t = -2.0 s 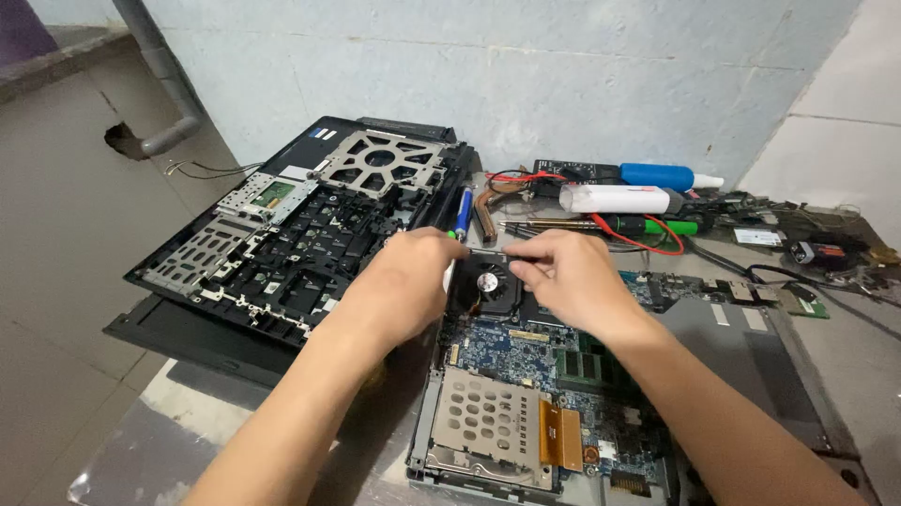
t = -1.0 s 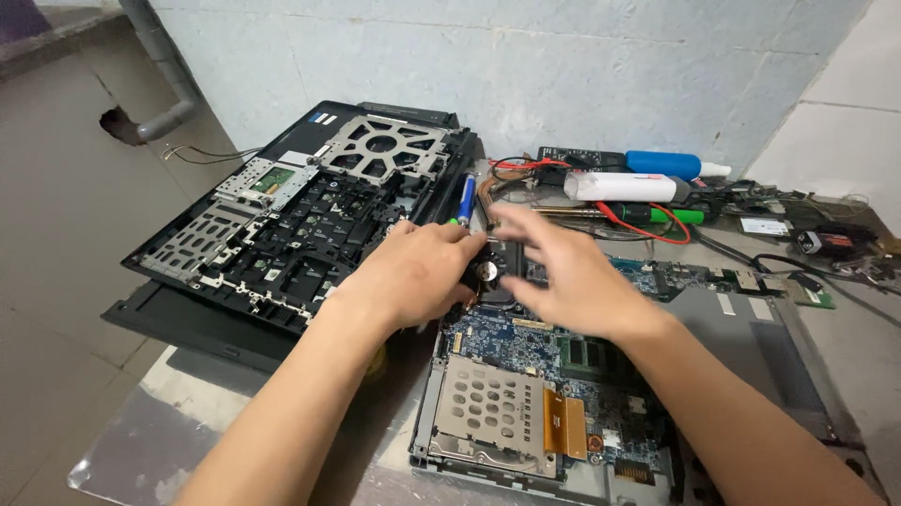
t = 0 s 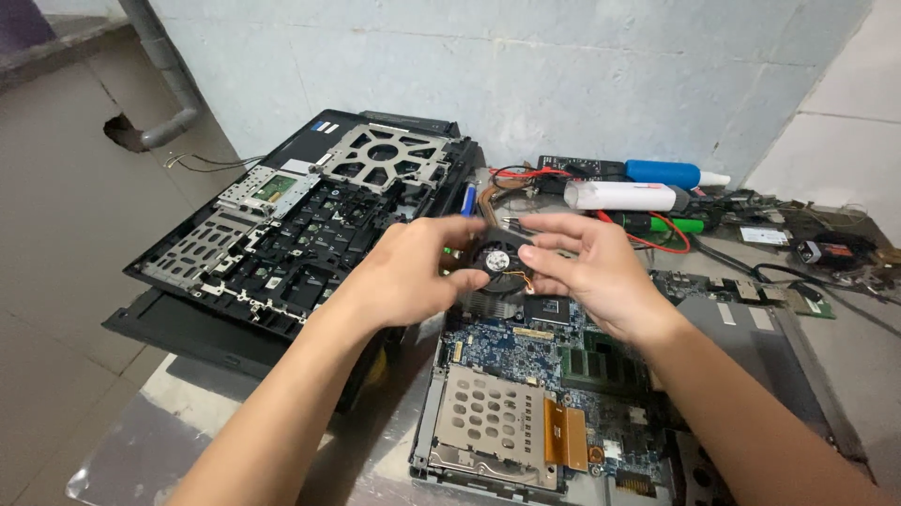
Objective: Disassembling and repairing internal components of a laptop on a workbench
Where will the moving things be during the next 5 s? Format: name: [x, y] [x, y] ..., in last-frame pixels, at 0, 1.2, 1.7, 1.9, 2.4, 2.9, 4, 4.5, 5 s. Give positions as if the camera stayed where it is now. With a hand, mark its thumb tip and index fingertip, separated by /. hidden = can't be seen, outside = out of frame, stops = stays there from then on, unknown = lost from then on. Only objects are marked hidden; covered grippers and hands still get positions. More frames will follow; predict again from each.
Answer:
black laptop cooling fan: [498, 261] [495, 240] [516, 235] [509, 257] [502, 264] [515, 267] [499, 285] [492, 287] [486, 286]
left hand: [478, 272]/[485, 226] [474, 227]/[485, 199] [461, 196]/[471, 197] [493, 255]/[497, 215] [474, 242]/[479, 239] [494, 285]/[502, 268] [497, 306]/[493, 276] [465, 289]/[459, 291] [451, 275]/[470, 290]
right hand: [520, 253]/[525, 221] [543, 228]/[549, 183] [530, 251]/[529, 203] [509, 285]/[513, 203] [502, 313]/[515, 217] [526, 276]/[515, 250] [517, 301]/[503, 268] [523, 283]/[505, 269] [505, 298]/[485, 283]

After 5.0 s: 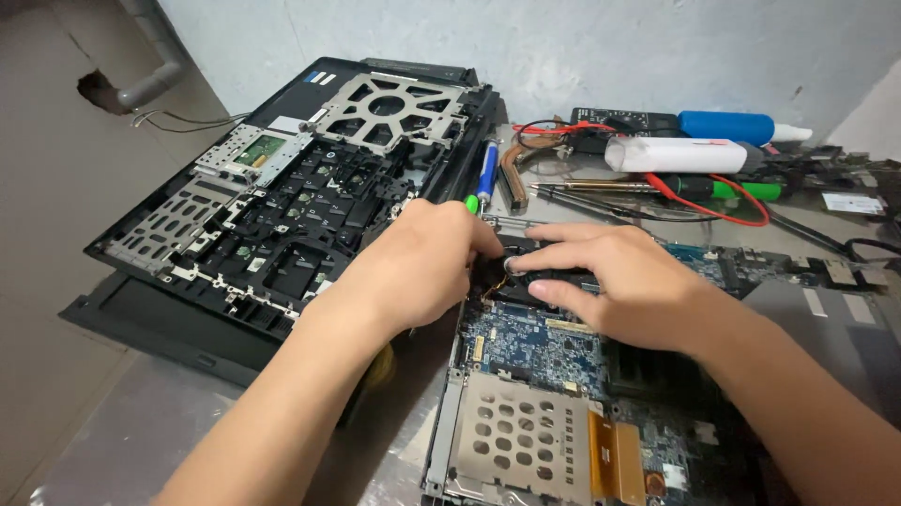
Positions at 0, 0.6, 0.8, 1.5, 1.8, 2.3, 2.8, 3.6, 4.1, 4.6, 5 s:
black laptop cooling fan: [514, 268] [518, 267] [517, 266] [515, 266] [517, 266] [517, 261] [516, 262] [522, 224] [541, 260] [520, 260] [520, 253]
left hand: [471, 255]/[494, 273] [441, 268]/[466, 229] [438, 220]/[472, 220] [446, 249]/[459, 253] [434, 233]/[497, 240] [429, 233]/[474, 235] [442, 233]/[468, 239] [460, 209]/[508, 185] [467, 235]/[516, 202] [460, 229]/[506, 194] [459, 243]/[494, 232]
right hand: [538, 284]/[513, 264] [535, 284]/[508, 260] [536, 285]/[505, 251] [542, 295]/[506, 248] [546, 307]/[515, 249] [546, 303]/[504, 243] [544, 300]/[504, 246] [555, 255]/[554, 211] [554, 290]/[553, 235] [536, 309]/[528, 224] [533, 290]/[514, 253]

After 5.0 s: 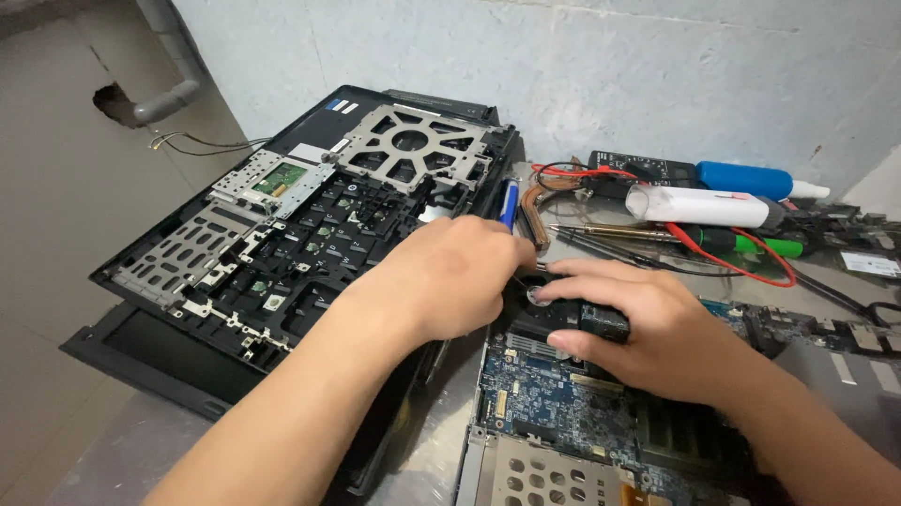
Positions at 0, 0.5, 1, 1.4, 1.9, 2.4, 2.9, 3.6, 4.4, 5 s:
black laptop cooling fan: [543, 301] [537, 307] [539, 304] [577, 251] [557, 280] [552, 281] [574, 265] [554, 307] [543, 321] [543, 316]
left hand: [480, 287]/[515, 276] [496, 309]/[517, 289] [457, 274]/[520, 273] [556, 255]/[551, 213] [525, 254]/[552, 236] [532, 242]/[577, 230] [545, 324]/[576, 207] [502, 293]/[535, 291] [518, 302]/[533, 299] [503, 290]/[522, 281]
right hand: [556, 342]/[536, 301] [558, 350]/[529, 315] [559, 357]/[550, 262] [573, 281]/[612, 241] [562, 336]/[604, 210] [581, 307]/[584, 227] [598, 278]/[587, 220] [587, 311]/[574, 252] [560, 366]/[558, 282] [559, 357]/[547, 291]

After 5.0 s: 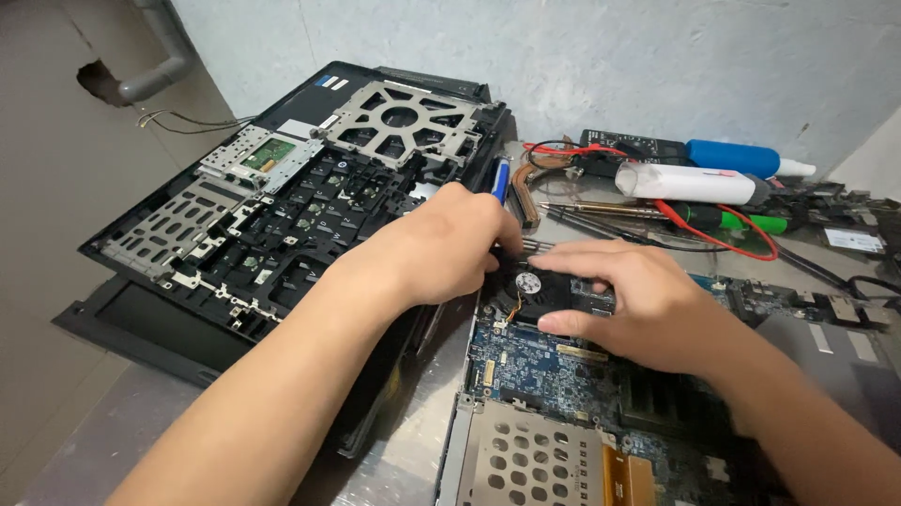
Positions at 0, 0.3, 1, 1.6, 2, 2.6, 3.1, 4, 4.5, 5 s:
black laptop cooling fan: [531, 287] [529, 285] [555, 250] [541, 279] [534, 276] [530, 288] [531, 288] [537, 268] [538, 279] [530, 278]
left hand: [492, 261]/[510, 254] [448, 210]/[528, 217] [456, 218]/[518, 203] [461, 228]/[520, 215] [461, 244]/[502, 238] [497, 271]/[499, 259] [499, 305]/[497, 253] [539, 338]/[558, 227] [506, 320]/[566, 228] [507, 327]/[538, 228]
right hand: [545, 326]/[535, 263] [547, 324]/[528, 276] [568, 294]/[557, 214] [557, 319]/[541, 247] [550, 319]/[536, 244] [543, 328]/[530, 234] [545, 326]/[534, 232] [553, 315]/[556, 206] [587, 263]/[581, 204] [576, 278]/[563, 217]

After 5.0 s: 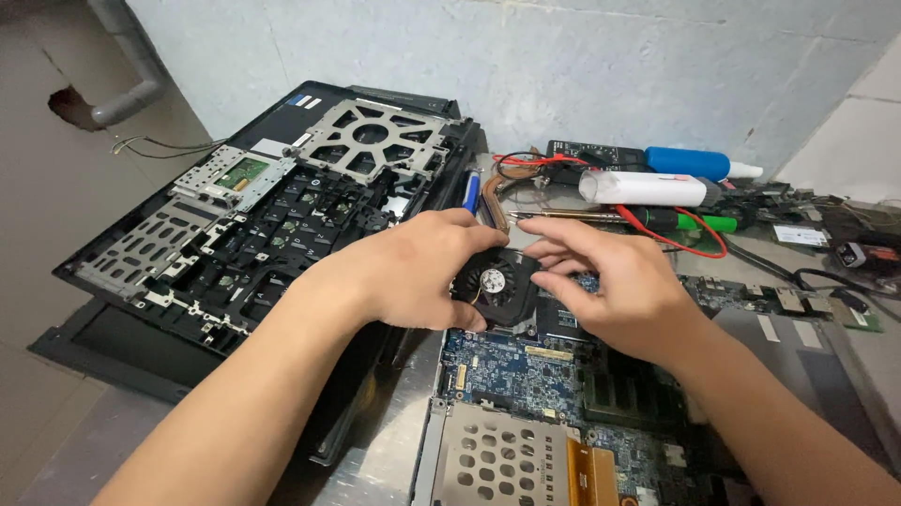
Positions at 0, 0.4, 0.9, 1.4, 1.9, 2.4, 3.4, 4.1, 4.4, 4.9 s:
black laptop cooling fan: [497, 284] [512, 274] [512, 291] [505, 287] [501, 290] [500, 290] [513, 261] [501, 293] stops
left hand: [476, 333]/[504, 237] [515, 341]/[479, 247] [520, 265]/[513, 244] [492, 268]/[495, 248] [481, 280]/[489, 256] [457, 278]/[480, 267] [498, 227]/[502, 201] [482, 339]/[504, 279] [492, 350]/[501, 290] [487, 323]/[494, 294]
right hand: [539, 283]/[524, 225] [540, 260]/[531, 224] [533, 262]/[520, 238] [529, 290]/[525, 255] [525, 297]/[520, 257] [525, 291]/[516, 261] [542, 265]/[536, 223] [533, 333]/[529, 260] [529, 334]/[516, 272] [527, 340]/[518, 240]

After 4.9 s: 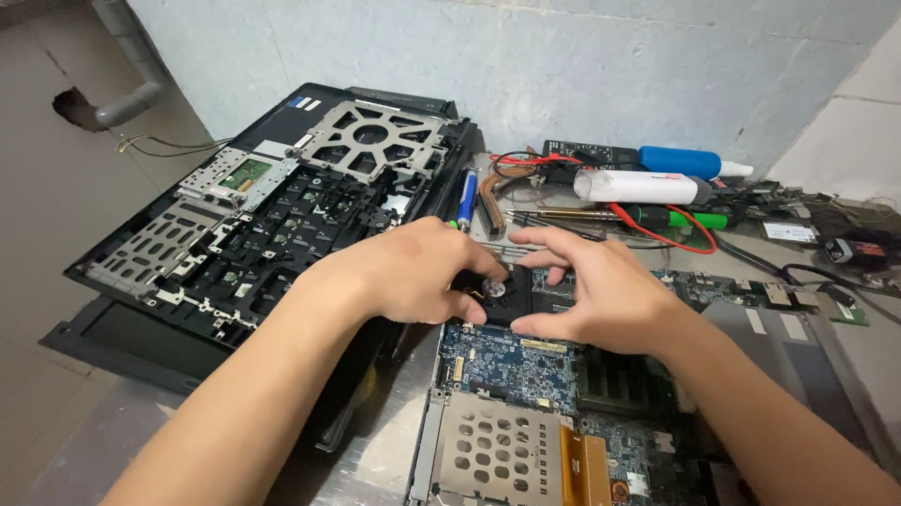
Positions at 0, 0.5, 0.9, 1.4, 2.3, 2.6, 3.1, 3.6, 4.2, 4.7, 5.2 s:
left hand: [485, 316]/[492, 289] [473, 292]/[479, 280] [472, 295]/[477, 295] [433, 262]/[466, 254] [458, 304]/[474, 278] [464, 310]/[481, 293] [477, 315]/[488, 323] [466, 327]/[475, 321] [474, 322]/[483, 324] [481, 317]/[475, 321] [473, 321]/[476, 322]
right hand: [523, 333]/[515, 237] [527, 330]/[520, 226] [523, 322]/[511, 266] [502, 317]/[488, 312] [503, 313]/[487, 272] stops

